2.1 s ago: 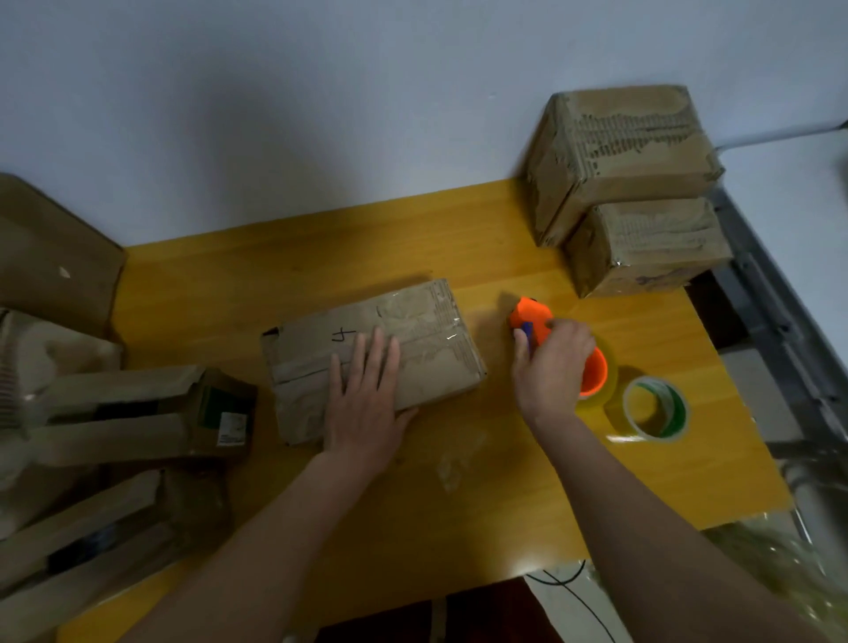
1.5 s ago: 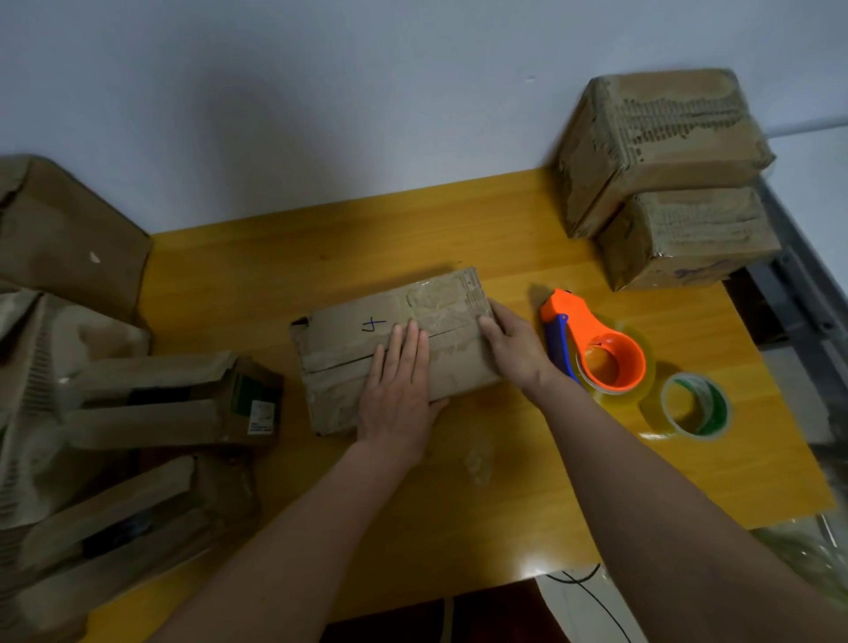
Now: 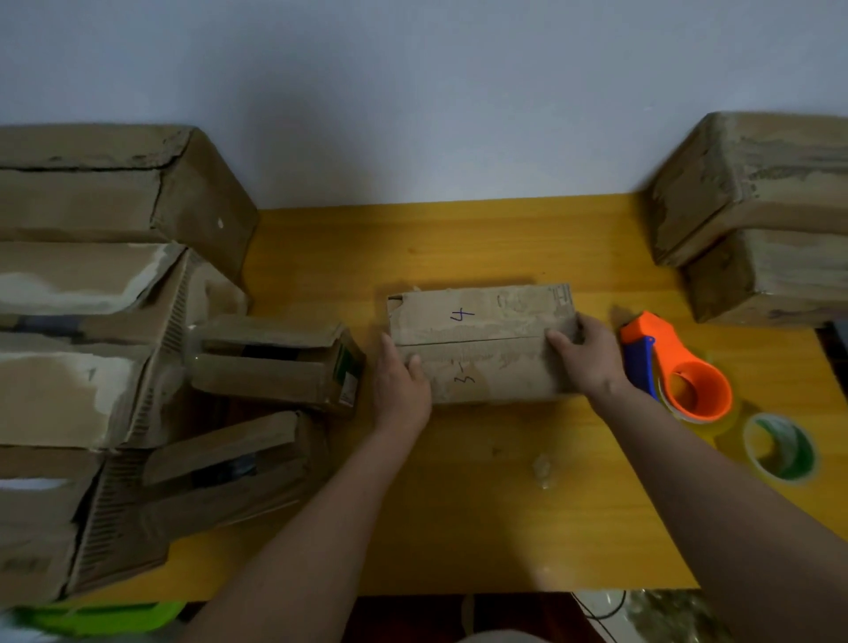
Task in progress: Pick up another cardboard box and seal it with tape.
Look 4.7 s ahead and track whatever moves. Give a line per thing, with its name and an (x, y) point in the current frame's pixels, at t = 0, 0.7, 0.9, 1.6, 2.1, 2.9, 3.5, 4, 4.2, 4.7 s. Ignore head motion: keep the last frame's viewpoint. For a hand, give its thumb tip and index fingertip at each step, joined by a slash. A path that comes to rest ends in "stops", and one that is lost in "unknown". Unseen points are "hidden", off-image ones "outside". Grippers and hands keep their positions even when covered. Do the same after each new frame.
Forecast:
cardboard box marked 4: (482, 342) (493, 355) (500, 361) (501, 359) (501, 359) (501, 359) (497, 363) stops
orange and blue tape dispenser: (676, 371) (675, 367) (682, 365) (768, 427) (733, 425) (662, 361) (665, 364) (669, 392) (685, 447) (691, 455)
left hand: (414, 355)/(379, 328) (560, 406)/(551, 340) (576, 413)/(554, 342) (678, 329)/(679, 347) (631, 325)/(619, 330) (570, 288)/(561, 294) (552, 307)/(573, 292) (575, 298)/(564, 306) (575, 300)/(559, 304) (563, 447)/(592, 348)
right hand: (546, 330)/(561, 315) (637, 387)/(679, 390) (657, 384)/(672, 395) (772, 452)/(747, 445) (710, 422)/(701, 421) (627, 332)/(641, 367) (629, 340)/(638, 381) (632, 367)/(660, 405) (646, 423)/(672, 462) (655, 429)/(666, 462)

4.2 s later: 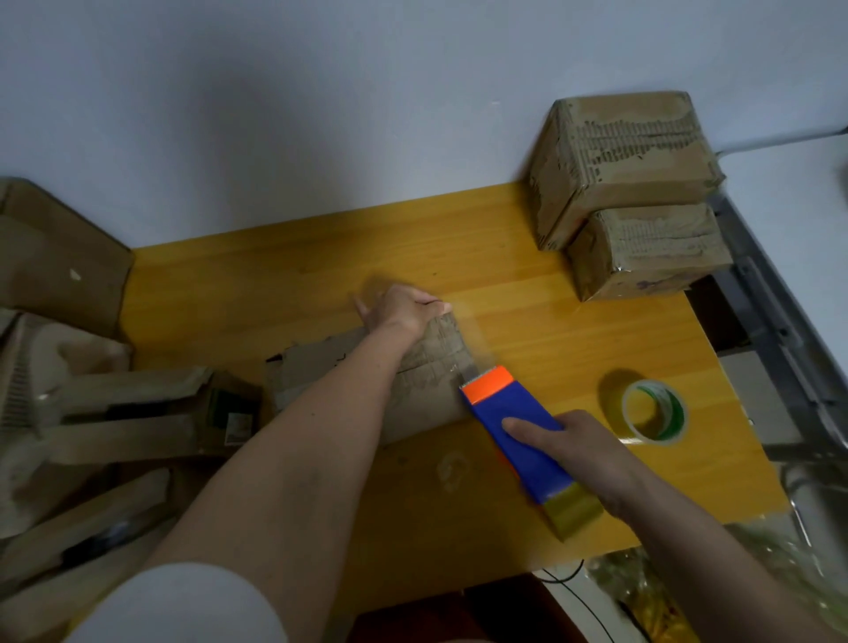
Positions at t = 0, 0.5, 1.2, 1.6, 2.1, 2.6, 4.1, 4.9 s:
cardboard box marked 4: (374, 384) (372, 386) (381, 365) (380, 356) (377, 362) (368, 353) (352, 339) (350, 356)
orange and blue tape dispenser: (527, 444) (538, 449) (576, 431) (569, 416) (548, 395) (582, 346) (561, 350) (561, 350)
left hand: (453, 302)/(442, 307) (454, 450)/(469, 349) (468, 374)/(468, 308) (462, 365)/(468, 303) (464, 364)/(463, 301) (467, 392)/(429, 298) (404, 392)/(430, 311) (397, 413)/(429, 336)
right hand: (499, 424)/(528, 456) (509, 428)/(530, 454) (545, 405)/(583, 438) (546, 398)/(567, 419) (519, 373)/(545, 382) (544, 353)/(587, 348) (460, 307)/(459, 295) (429, 281)/(420, 273)

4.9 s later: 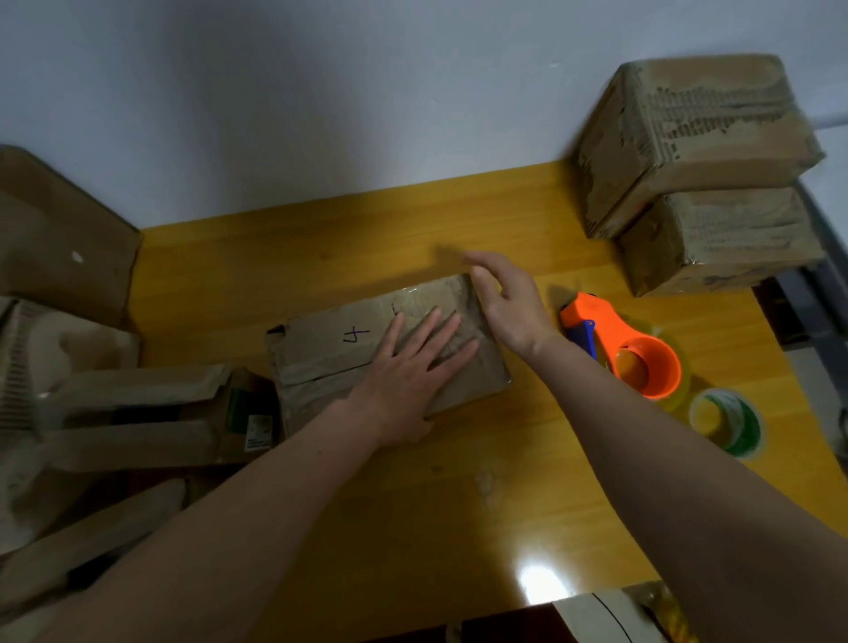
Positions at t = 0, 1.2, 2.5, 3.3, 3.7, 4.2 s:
cardboard box marked 4: (387, 355) (438, 338) (463, 345) (452, 346) stops
orange and blue tape dispenser: (623, 350) (623, 350) (608, 363) (619, 509) (577, 538) (597, 547)
left hand: (434, 418)/(474, 334) (510, 329)/(457, 247) (508, 379)/(492, 331) (506, 421)/(513, 427) (464, 453)/(471, 459) (392, 467)/(392, 465)
right hand: (476, 271)/(463, 261) (525, 338)/(552, 309) (621, 407)/(621, 398) (624, 555)/(597, 500) (592, 583)/(558, 521) (574, 583)/(568, 533)

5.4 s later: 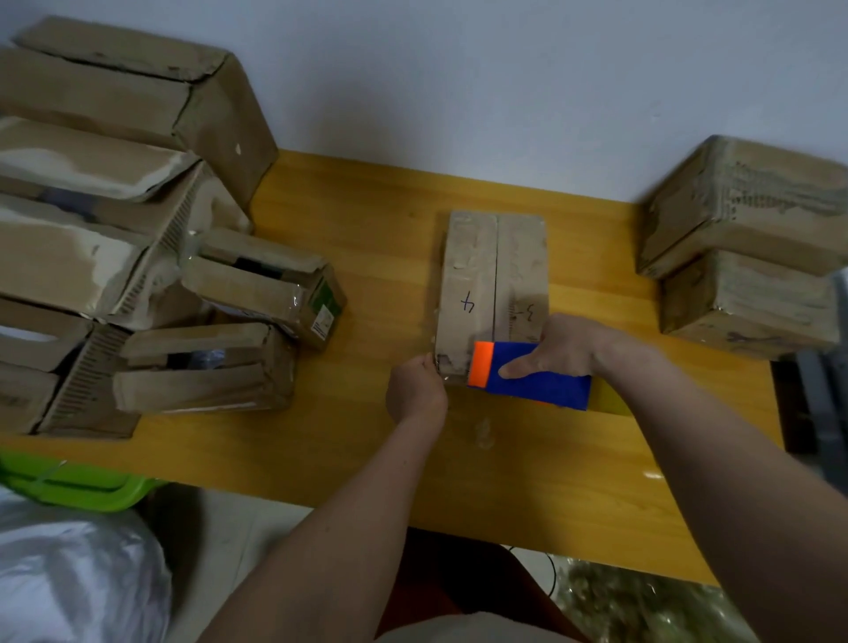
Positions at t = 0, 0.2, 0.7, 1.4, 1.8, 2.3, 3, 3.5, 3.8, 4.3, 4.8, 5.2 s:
cardboard box marked 4: (492, 294) (493, 295) (500, 302) (507, 301) (511, 301) (498, 300) (476, 297) (446, 305) (441, 308) (433, 310) (446, 318) (435, 324)
orange and blue tape dispenser: (541, 375) (542, 374) (615, 386) (614, 394) (674, 411) (635, 386) (663, 329) (628, 355) (630, 362) stops
left hand: (423, 354)/(438, 381) (407, 379)/(394, 330) (429, 397)/(452, 341) (518, 414)/(518, 352) (508, 424)/(537, 357) (510, 421)/(549, 348) (523, 435)/(530, 338) (487, 406)/(502, 327) (488, 408)/(502, 322) (487, 408)/(500, 323) (522, 399)/(518, 313) (489, 399)/(501, 320)
right hand: (493, 372)/(534, 362) (491, 373)/(530, 361) (563, 380)/(608, 381) (571, 387)/(606, 390) (630, 399)/(672, 412) (619, 372)/(632, 374) (633, 332)/(663, 332) (594, 358)/(642, 361) (554, 308)/(545, 307) (525, 297)/(514, 327) (550, 281)/(530, 291) (537, 295)/(507, 308)

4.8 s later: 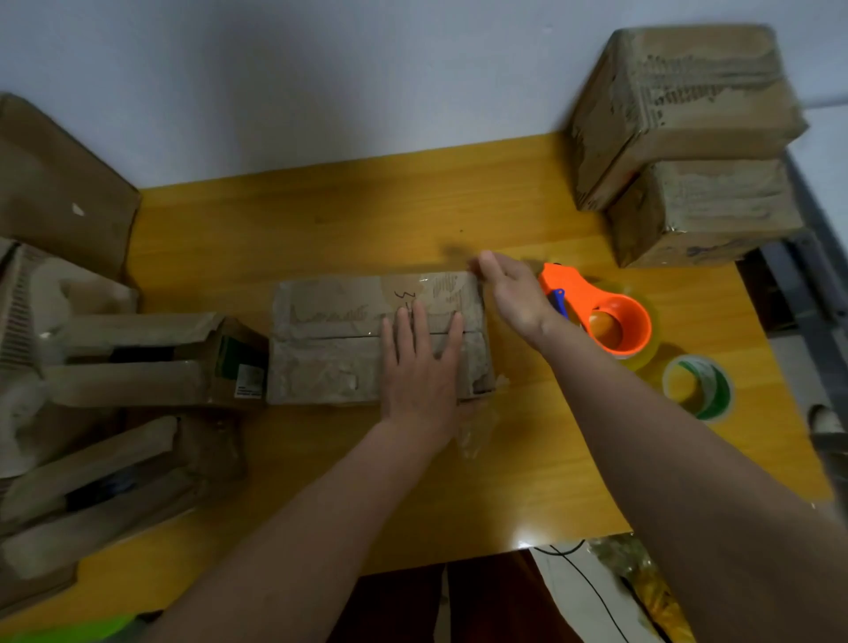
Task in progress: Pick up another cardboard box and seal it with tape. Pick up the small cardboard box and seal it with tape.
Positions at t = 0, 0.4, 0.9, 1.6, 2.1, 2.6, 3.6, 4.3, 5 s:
cardboard box marked 4: (379, 338) (371, 346) (381, 340) (386, 329) (387, 328) (383, 330) (404, 264) (488, 151) (490, 158)
left hand: (492, 396)/(458, 304) (457, 409)/(444, 317) (483, 377)/(451, 291) (503, 350)/(445, 273) (467, 365)/(441, 274) (424, 360)/(373, 297) (338, 330)/(373, 281) (430, 220)/(449, 154) (184, 311)/(135, 242)
right hand: (484, 256)/(467, 271) (477, 273)/(450, 295) (472, 290)/(475, 269) (493, 298)/(473, 294) (539, 308)/(522, 305) (506, 288)/(508, 288) (491, 300)/(462, 254) (564, 180)/(553, 153) (295, 329)/(282, 277)

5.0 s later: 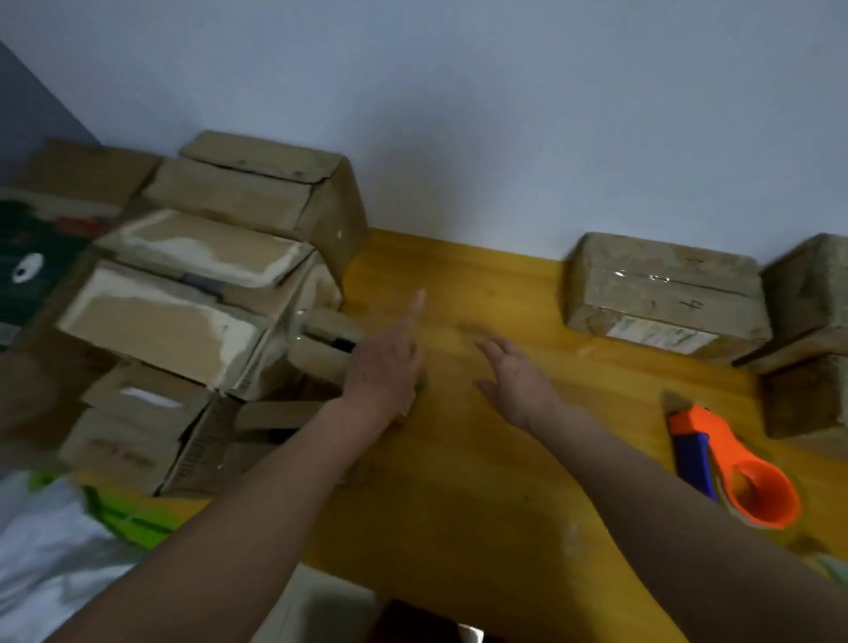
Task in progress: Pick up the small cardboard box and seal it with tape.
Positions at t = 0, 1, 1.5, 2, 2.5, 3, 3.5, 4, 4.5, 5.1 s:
orange and blue tape dispenser: (731, 467) (731, 467) (731, 467) (734, 467) (740, 467) (771, 456) (687, 432) (668, 435) (656, 438) (624, 436)
small cardboard box with green label: (347, 358) (524, 427) (603, 469) (622, 464) (622, 459) (624, 460) (622, 468) (616, 478) stops
left hand: (422, 338)/(415, 282) (490, 434)/(474, 371) (592, 498)/(573, 413) (595, 482)/(618, 434) (595, 477)/(621, 433) (594, 475)/(610, 415) (587, 458)/(575, 394) (599, 416)/(592, 415) (538, 412)/(537, 414) (521, 424)/(520, 430)
right hand: (475, 377)/(476, 334) (574, 437)/(585, 397) (648, 482)/(657, 436) (703, 487)/(742, 486) (749, 497)/(759, 499) outside (731, 378)/(729, 438) (699, 376)/(708, 434) (640, 407)/(701, 434) (588, 412)/(655, 417)

